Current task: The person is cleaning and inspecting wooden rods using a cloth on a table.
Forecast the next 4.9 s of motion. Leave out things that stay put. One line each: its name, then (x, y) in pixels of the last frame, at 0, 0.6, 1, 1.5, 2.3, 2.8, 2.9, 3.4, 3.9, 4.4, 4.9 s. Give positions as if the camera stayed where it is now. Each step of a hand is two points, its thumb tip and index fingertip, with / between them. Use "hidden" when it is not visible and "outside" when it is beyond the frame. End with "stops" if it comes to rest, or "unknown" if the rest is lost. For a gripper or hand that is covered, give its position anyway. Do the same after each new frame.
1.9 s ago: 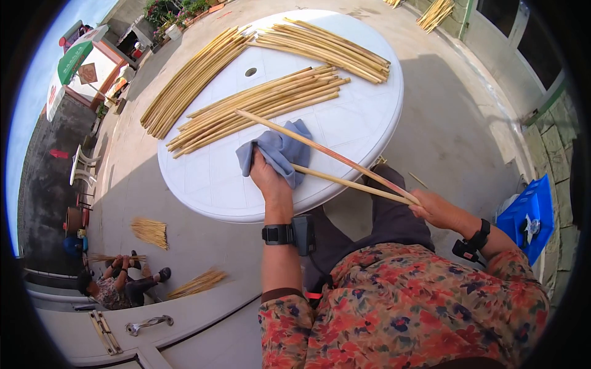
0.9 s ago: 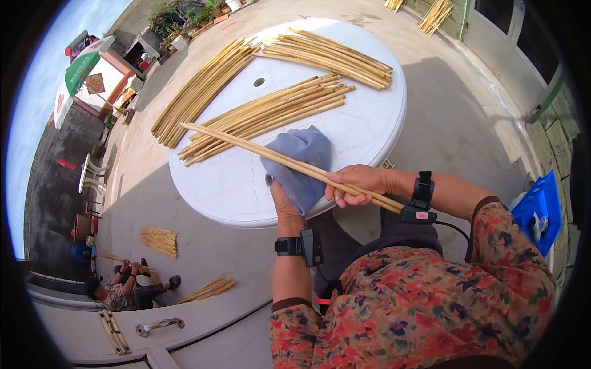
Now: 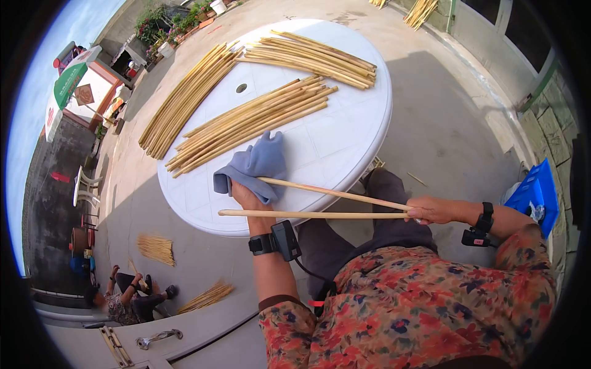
blue cloth: (254, 168) (241, 187) (244, 184) (246, 187) stops
pair of wooden rods: (331, 203) (380, 81) (323, 44) hidden hidden hidden hidden hidden hidden hidden hidden
pile of wooden rods: (314, 59) (314, 59) (314, 59) (305, 54) (307, 49) (305, 47) (304, 47) (309, 53) (315, 52) stops
left hand: (233, 163)/(242, 156) (228, 187)/(232, 182) (233, 187)/(239, 183) (237, 189)/(239, 183) (239, 194)/(238, 187) (241, 193)/(239, 186) stops
right hand: (410, 210)/(410, 221) (413, 115)/(410, 110) (349, 57)/(342, 48) (334, 61)/(327, 52) (349, 66)/(347, 50) (337, 68)/(342, 48) (336, 70)/(340, 47) (334, 68)/(334, 43) (291, 82)/(288, 67) (277, 106)/(280, 96) (287, 111)/(279, 103)

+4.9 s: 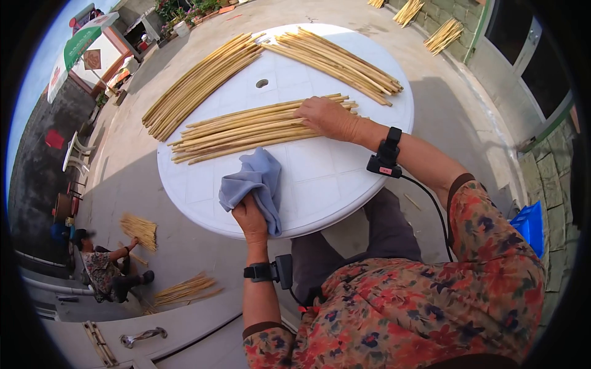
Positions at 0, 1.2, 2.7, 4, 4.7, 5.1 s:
blue cloth: (253, 185) (253, 184) (292, 173) (281, 177) (286, 176) (279, 172)
pair of wooden rods: hidden (267, 150) (280, 182) (308, 132) (245, 159) (275, 178)
left hand: (246, 186)/(249, 180) (246, 185)/(250, 181) (270, 167)/(278, 161) (252, 180)/(271, 163) (272, 174)/(277, 167) (258, 167)/(268, 163)
right hand: (304, 116)/(298, 106) (340, 152)/(338, 147) (341, 214)/(345, 207) (386, 198)/(381, 191) (310, 200)/(307, 187) (363, 222)/(358, 209)

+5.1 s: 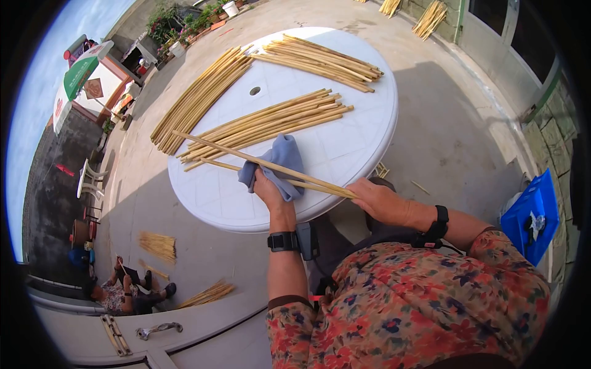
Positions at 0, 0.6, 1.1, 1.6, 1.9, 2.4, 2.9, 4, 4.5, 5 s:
blue cloth: (275, 166) (270, 166) (295, 165) (278, 165) (274, 159) (256, 165) (277, 173) (290, 161) (273, 162) (265, 161)
pair of wooden rods: (270, 170) (350, 171) (259, 161) (305, 192) (353, 194) (378, 179) (308, 141) (281, 169) (341, 191) (366, 131)
left hand: (256, 163)/(264, 159) (251, 164)/(264, 154) (273, 164)/(284, 158) (257, 160)/(266, 154) (254, 156)/(263, 152) (232, 173)/(242, 156) (254, 171)/(270, 157) (269, 155)/(276, 148) (253, 157)/(261, 150) (239, 161)/(250, 147)
right hand: (356, 201)/(349, 189) (430, 209)/(426, 209) (317, 181)/(314, 198) (382, 200)/(378, 212) (442, 212)/(432, 225) (466, 200)/(455, 209) (381, 174)/(373, 176) (344, 193)/(349, 197) (428, 216)/(422, 212) (442, 194)/(437, 192)

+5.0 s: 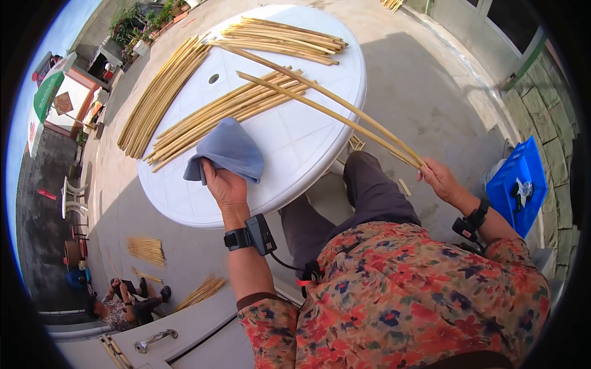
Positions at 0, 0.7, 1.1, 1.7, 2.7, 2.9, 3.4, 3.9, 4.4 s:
blue cloth: (226, 151) (278, 150) (280, 135) (266, 155) (223, 168) (245, 156) (256, 154) (257, 156) (243, 152)
pair of wooden rods: (332, 106) (232, 123) (247, 128) (312, 130) (326, 81) (284, 121) (254, 160) stops
left hand: (200, 156)/(210, 139) (257, 136)/(255, 128) (258, 128)/(259, 119) (278, 160)/(277, 147) (199, 164)/(203, 153) (216, 163)/(227, 145) (245, 159)/(246, 150) (245, 156)/(241, 149) (225, 149)/(228, 143)
right hand: (423, 168)/(416, 165) (314, 186)/(308, 180) (321, 141)/(314, 141) (344, 126)/(331, 118) (393, 134)/(381, 131) (331, 147)/(319, 150) (291, 170)/(286, 178) (291, 177)/(292, 181) (316, 182)/(315, 178)

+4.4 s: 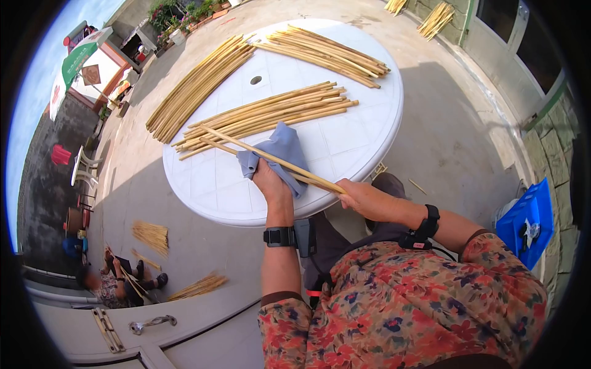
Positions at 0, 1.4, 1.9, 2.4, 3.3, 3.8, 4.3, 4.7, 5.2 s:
blue cloth: (276, 156) (281, 155) (268, 159) (256, 163) (275, 155) (265, 162) (268, 162) (262, 164) (257, 166)
pair of wooden rods: (288, 168) (288, 166) (299, 190) (337, 203) (289, 154) (281, 176) (288, 180) (328, 187) (362, 197)
left hand: (259, 150)/(262, 145) (257, 155)/(269, 144) (252, 160)/(257, 152) (237, 162)/(248, 149) (250, 158)/(264, 143) (251, 162)/(261, 151) (249, 163)/(260, 150) (245, 165)/(255, 152) (237, 170)/(248, 154)
right hand: (341, 195)/(341, 191) (323, 174)/(322, 193) (341, 196)/(341, 211) (412, 214)/(411, 219) (325, 163)/(315, 152) (319, 186)/(303, 169) (335, 191)/(313, 173) (411, 202)/(391, 189) (445, 214)/(435, 202)

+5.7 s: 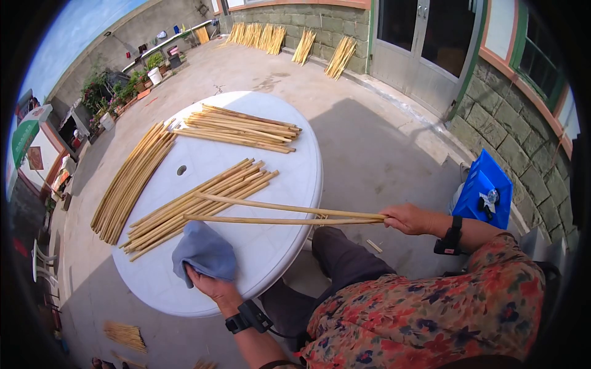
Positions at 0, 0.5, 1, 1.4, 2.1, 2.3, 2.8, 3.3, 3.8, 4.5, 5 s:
blue cloth: (204, 253) (212, 246) (209, 252) (204, 252) (198, 268) (198, 267) (200, 271) (199, 266) stops
pair of wooden rods: (294, 215) (218, 252) (222, 262) (279, 255) (280, 148) (258, 124) (245, 122) hidden hidden hidden hidden
pair of wooden rods: hidden hidden hidden hidden hidden hidden hidden hidden (195, 217) (201, 217) (208, 225)
left hand: (185, 262)/(190, 245) (197, 253)/(204, 240) (197, 257)/(201, 246) (189, 258)/(195, 243) (187, 272)/(186, 266) (191, 270)/(187, 265) (197, 270)/(190, 265) (197, 270)/(189, 265) stops
right hand: (385, 222)/(378, 218) (249, 256)/(247, 248) (267, 266)/(264, 260) (361, 249)/(352, 244) (350, 180)/(343, 173) (319, 152)/(311, 142) (260, 133)/(253, 129) (268, 138)/(263, 139) (232, 167)/(227, 164) (234, 201)/(231, 198) (242, 210)/(238, 207)

